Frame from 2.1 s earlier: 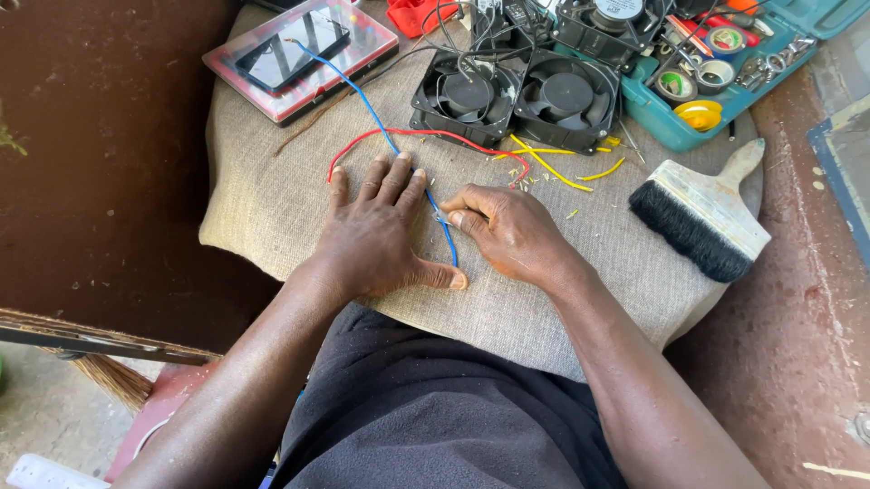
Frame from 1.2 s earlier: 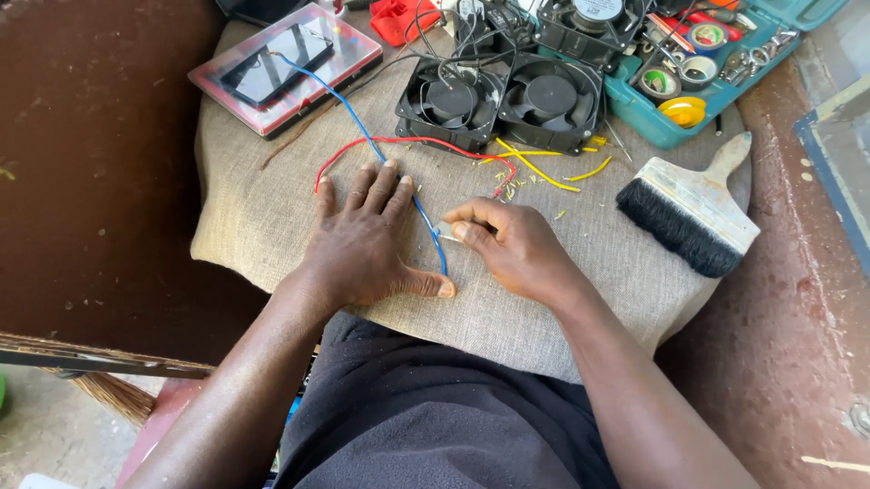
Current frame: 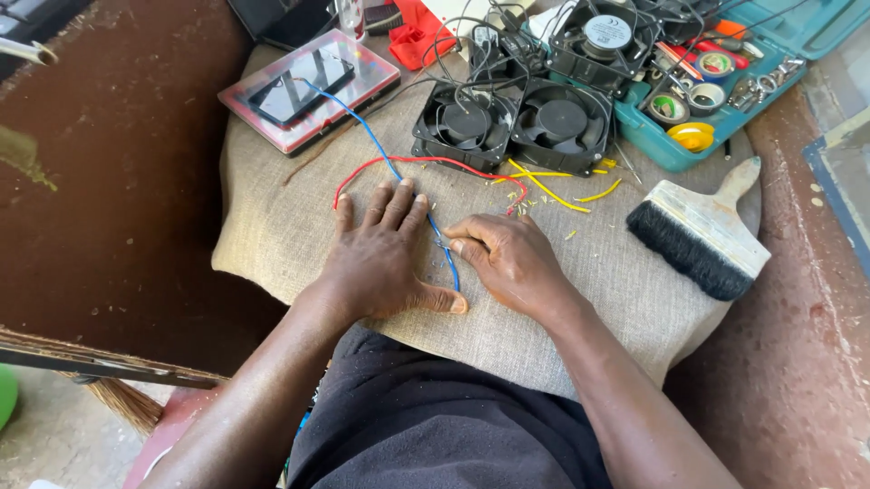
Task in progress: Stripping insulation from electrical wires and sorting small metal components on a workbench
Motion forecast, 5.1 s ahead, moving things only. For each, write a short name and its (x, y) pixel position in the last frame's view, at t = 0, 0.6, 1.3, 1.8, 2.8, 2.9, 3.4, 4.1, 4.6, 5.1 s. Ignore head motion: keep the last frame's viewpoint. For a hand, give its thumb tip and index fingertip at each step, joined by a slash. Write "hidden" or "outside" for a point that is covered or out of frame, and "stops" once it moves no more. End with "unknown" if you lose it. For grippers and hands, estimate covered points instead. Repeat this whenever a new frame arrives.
small razor blade: (446, 243) (451, 250) (450, 247) (450, 255) (453, 264) (451, 265) (457, 284) (449, 263) (459, 292) (469, 289)
left hand: (474, 308)/(425, 203) (476, 306)/(427, 202) (464, 283)/(423, 202) (432, 236)/(429, 202) (428, 224)/(430, 203) (428, 224)/(429, 204) (436, 227)/(430, 204) (449, 232)/(431, 204) (448, 241)/(427, 216) (447, 243)/(427, 218)
right hand: (453, 232)/(445, 242) (457, 239)/(452, 256) (453, 237)/(450, 247) (459, 252)/(452, 255) (460, 258)/(453, 262) (460, 261)/(453, 263) (468, 280)/(456, 279) (455, 259)/(443, 255) (466, 293)/(455, 289) (482, 287)/(466, 285)

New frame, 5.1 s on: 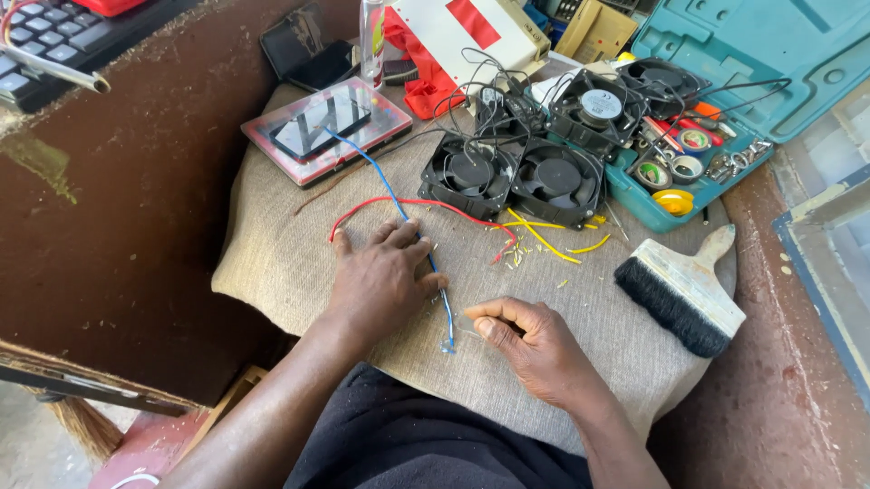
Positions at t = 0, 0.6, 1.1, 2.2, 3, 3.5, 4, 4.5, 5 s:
small razor blade: (466, 325) (454, 336) (461, 353) (446, 296) (445, 296) (451, 306) (455, 326) (450, 306) (451, 310)
right hand: (479, 324)/(464, 320) (461, 339)/(451, 329) (472, 353)/(455, 349) (452, 293)/(443, 292) (454, 287)/(443, 288) (457, 300)/(449, 305) (462, 315)/(449, 318) (458, 305)/(448, 304) (459, 300)/(448, 301)

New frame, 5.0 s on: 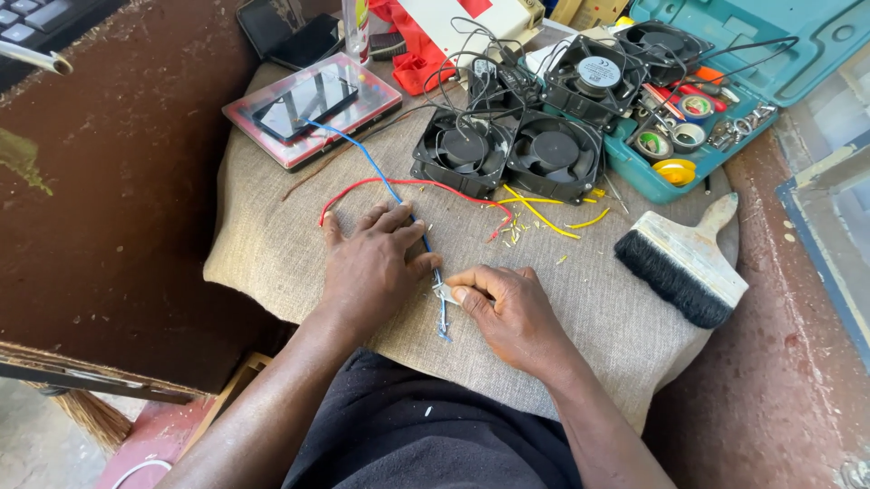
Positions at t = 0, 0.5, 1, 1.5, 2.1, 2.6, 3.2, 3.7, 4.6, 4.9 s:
small razor blade: (447, 293) (444, 293) (445, 293) (443, 297) (441, 296) (440, 296) (447, 322) (440, 296) (438, 297) (441, 303)
right hand: (455, 283)/(444, 285) (454, 288)/(446, 296) (457, 288)/(444, 291) (448, 288)/(437, 287) (449, 288)/(437, 287) (449, 288)/(434, 290) (454, 317)/(444, 315) (447, 290)/(436, 287) (448, 293)/(438, 287) (446, 296)/(435, 296)

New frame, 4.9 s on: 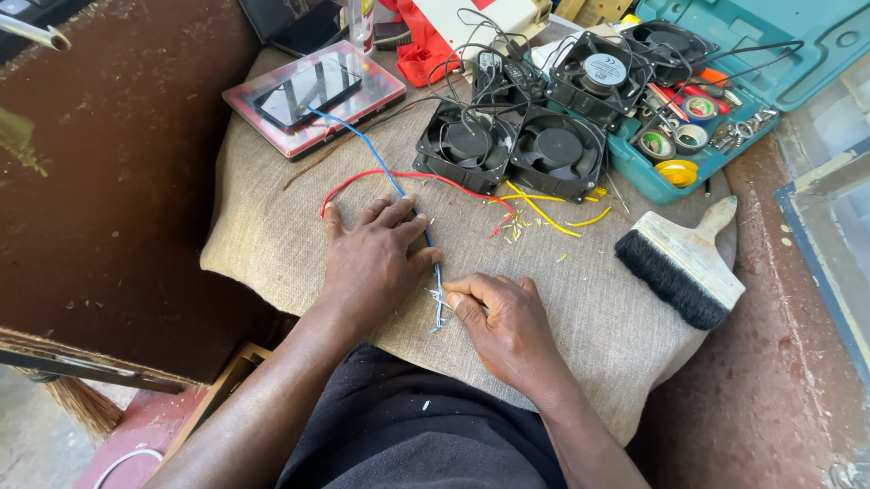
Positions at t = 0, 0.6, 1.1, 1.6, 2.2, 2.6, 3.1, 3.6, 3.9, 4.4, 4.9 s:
small razor blade: (443, 297) (439, 291) (445, 304) (463, 297) (435, 256) (435, 256) (451, 299) (442, 254) (445, 276) (460, 274) (434, 247)
left hand: (443, 250)/(430, 220) (444, 250)/(430, 220) (444, 248)/(430, 219) (429, 248)/(428, 230) (421, 238)/(429, 232) (429, 232)/(427, 234) (430, 233)/(428, 230) (433, 235)/(426, 228) (433, 237)/(427, 229) (432, 237)/(427, 232) (426, 235)/(426, 231)
right hand: (448, 291)/(437, 290) (447, 283)/(436, 280) (453, 293)/(442, 298) (479, 295)/(463, 291) (445, 246)/(434, 245) (443, 248)/(437, 257) (457, 290)/(450, 301) (448, 245)/(440, 252) (453, 263)/(446, 273) (472, 262)/(456, 271) (441, 240)/(431, 240)

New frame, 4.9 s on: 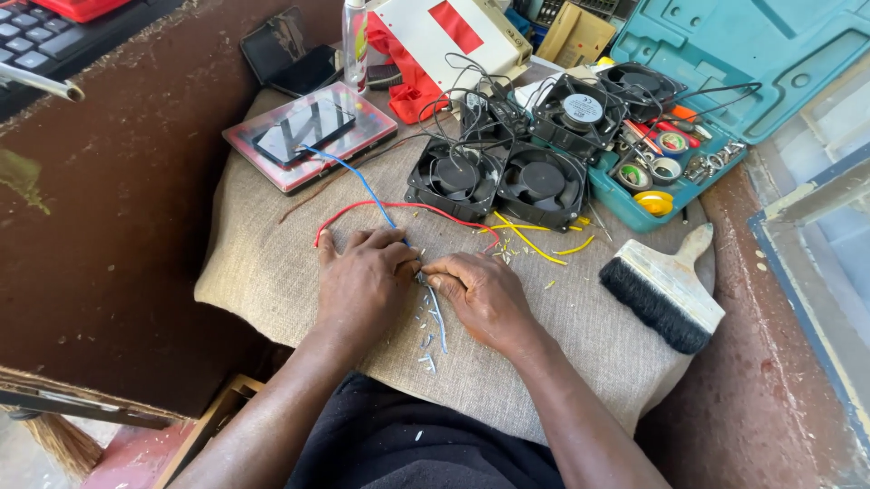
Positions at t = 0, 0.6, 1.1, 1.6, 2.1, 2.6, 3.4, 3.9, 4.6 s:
small razor blade: (424, 277) (436, 301) (430, 282) (436, 292) (433, 289) (431, 285) (437, 292) (441, 320) (439, 305)
right hand: (431, 270)/(421, 270) (443, 290)/(437, 301) (438, 274)/(429, 279) (443, 285)/(441, 296) (442, 280)/(432, 287) (438, 277)/(429, 281) (445, 285)/(436, 291) (448, 308)/(439, 313) (447, 295)/(438, 305)

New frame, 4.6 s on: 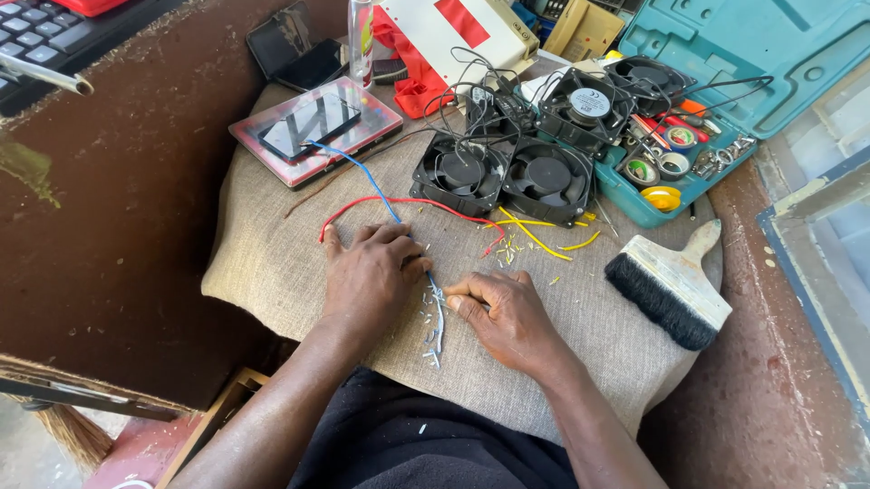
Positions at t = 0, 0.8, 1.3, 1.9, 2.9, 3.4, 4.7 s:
small razor blade: (443, 299) (441, 295) (439, 291) (443, 309) (443, 322) (441, 305) (441, 278)
right hand: (452, 290)/(443, 299) (448, 287)/(438, 292) (447, 286)/(438, 294) (449, 299)/(443, 309) (451, 309)/(446, 321) (448, 298)/(438, 302) (450, 269)/(440, 271)

